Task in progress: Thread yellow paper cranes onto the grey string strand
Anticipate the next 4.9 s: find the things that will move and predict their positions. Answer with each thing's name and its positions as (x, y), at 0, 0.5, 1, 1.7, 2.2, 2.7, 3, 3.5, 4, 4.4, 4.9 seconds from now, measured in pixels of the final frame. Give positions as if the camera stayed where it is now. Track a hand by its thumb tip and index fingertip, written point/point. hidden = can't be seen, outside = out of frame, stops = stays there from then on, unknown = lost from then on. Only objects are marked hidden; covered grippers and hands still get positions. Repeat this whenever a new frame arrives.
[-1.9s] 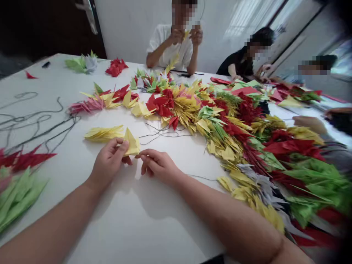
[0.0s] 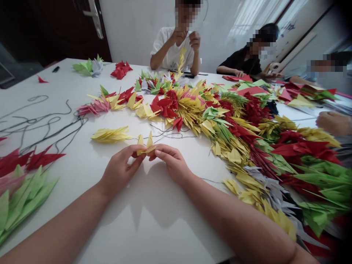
yellow paper crane: (146, 147) (122, 135) (119, 136) (136, 142) (136, 142) (141, 146) (139, 145) (142, 147) (139, 145) (141, 147) (142, 147)
grey string with needle: (156, 142) (147, 145) (145, 139) (148, 139) (149, 138) (124, 135) stops
left hand: (143, 156)/(145, 149) (123, 136)/(119, 135) (121, 139)/(113, 138) (133, 141)/(133, 143) (133, 142)/(131, 144) (133, 158)/(136, 153) (131, 157)/(132, 152) (133, 158)/(133, 153) (134, 155)/(130, 152) (136, 157)/(134, 153) (137, 158)/(136, 155)
right hand: (155, 152)/(149, 154) (155, 146)/(149, 151) (155, 146)/(150, 150) (146, 158)/(142, 162) (146, 158)/(142, 162) (148, 156)/(141, 159) (148, 156)/(141, 158) stops

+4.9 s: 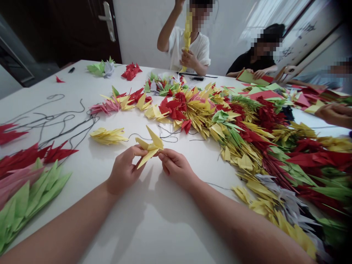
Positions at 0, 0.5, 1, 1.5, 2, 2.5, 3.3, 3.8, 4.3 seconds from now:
right hand: (158, 154)/(151, 156) (158, 155)/(152, 157) (158, 156)/(153, 162) (158, 155)/(155, 163) (159, 155)/(154, 160) (157, 157)/(153, 162) (157, 156)/(153, 162) (157, 156)/(153, 162) (157, 156)/(157, 164)

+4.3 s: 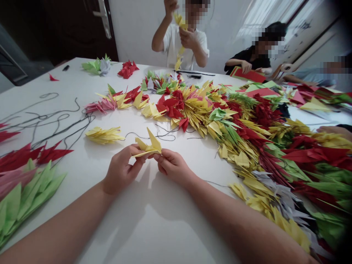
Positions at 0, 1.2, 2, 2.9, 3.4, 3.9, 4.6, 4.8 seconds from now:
yellow paper crane: (150, 147) (149, 145) (150, 147) (157, 157) (158, 158) (150, 143) (146, 141) (146, 140)
grey string with needle: (132, 133) (132, 133) (134, 133) (139, 136) (139, 136) (132, 133) (160, 137) (160, 136)
left hand: (144, 156)/(144, 157) (148, 153)/(143, 156) (144, 156)/(144, 156) (146, 164)/(149, 169) (148, 164)/(150, 168) (144, 153)/(142, 152) (146, 148)/(139, 152) (145, 148)/(140, 152)
right hand: (153, 155)/(154, 163) (154, 154)/(149, 159) (152, 155)/(153, 163) (159, 154)/(149, 154) (154, 159)/(148, 161) (155, 154)/(156, 153) (155, 151)/(149, 155) (156, 149)/(152, 154)

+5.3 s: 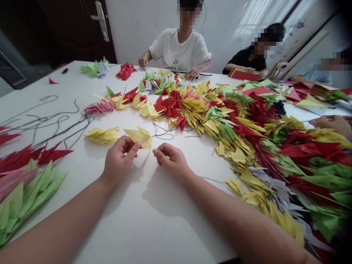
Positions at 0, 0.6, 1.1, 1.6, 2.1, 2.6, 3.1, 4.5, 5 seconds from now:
yellow paper crane: (140, 137) (146, 142) (148, 143) (135, 135) (150, 145) (150, 145) (151, 145) (151, 145) (147, 143)
grey string with needle: (156, 136) (130, 134) (131, 134) (209, 155) (160, 133) (162, 194) (165, 182) (169, 176) (151, 166)
left hand: (141, 144)/(135, 149) (145, 148)/(145, 147) (146, 150)/(147, 148) (136, 140)/(133, 143) (146, 152)/(145, 153) (147, 149)/(144, 152) (147, 151)/(143, 154) (147, 151)/(143, 155) (143, 146)/(139, 150)
right hand: (153, 151)/(157, 158) (154, 151)/(152, 154) (153, 149)/(153, 156) (213, 131)/(212, 131) (165, 134)/(168, 129) (159, 143)/(160, 141) (175, 183)/(169, 185) (181, 175)/(178, 179) (158, 171)/(158, 172)

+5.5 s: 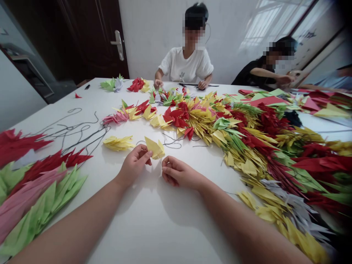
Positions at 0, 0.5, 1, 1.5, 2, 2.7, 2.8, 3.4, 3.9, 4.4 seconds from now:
grey string with needle: (162, 174) (162, 168) (141, 141) stops
left hand: (152, 151)/(150, 154) (153, 151)/(151, 155) (153, 154)/(151, 157) (155, 154)/(150, 158) (155, 155)/(150, 159) (156, 154)/(151, 157) (156, 154)/(153, 156) (157, 156)/(156, 155) stops
right hand: (161, 167)/(164, 169) (161, 164)/(165, 165) (163, 158)/(165, 162) (162, 160)/(164, 162) (162, 160)/(164, 162) (163, 159)/(165, 162) (163, 159)/(165, 162) (161, 160)/(164, 161) stops

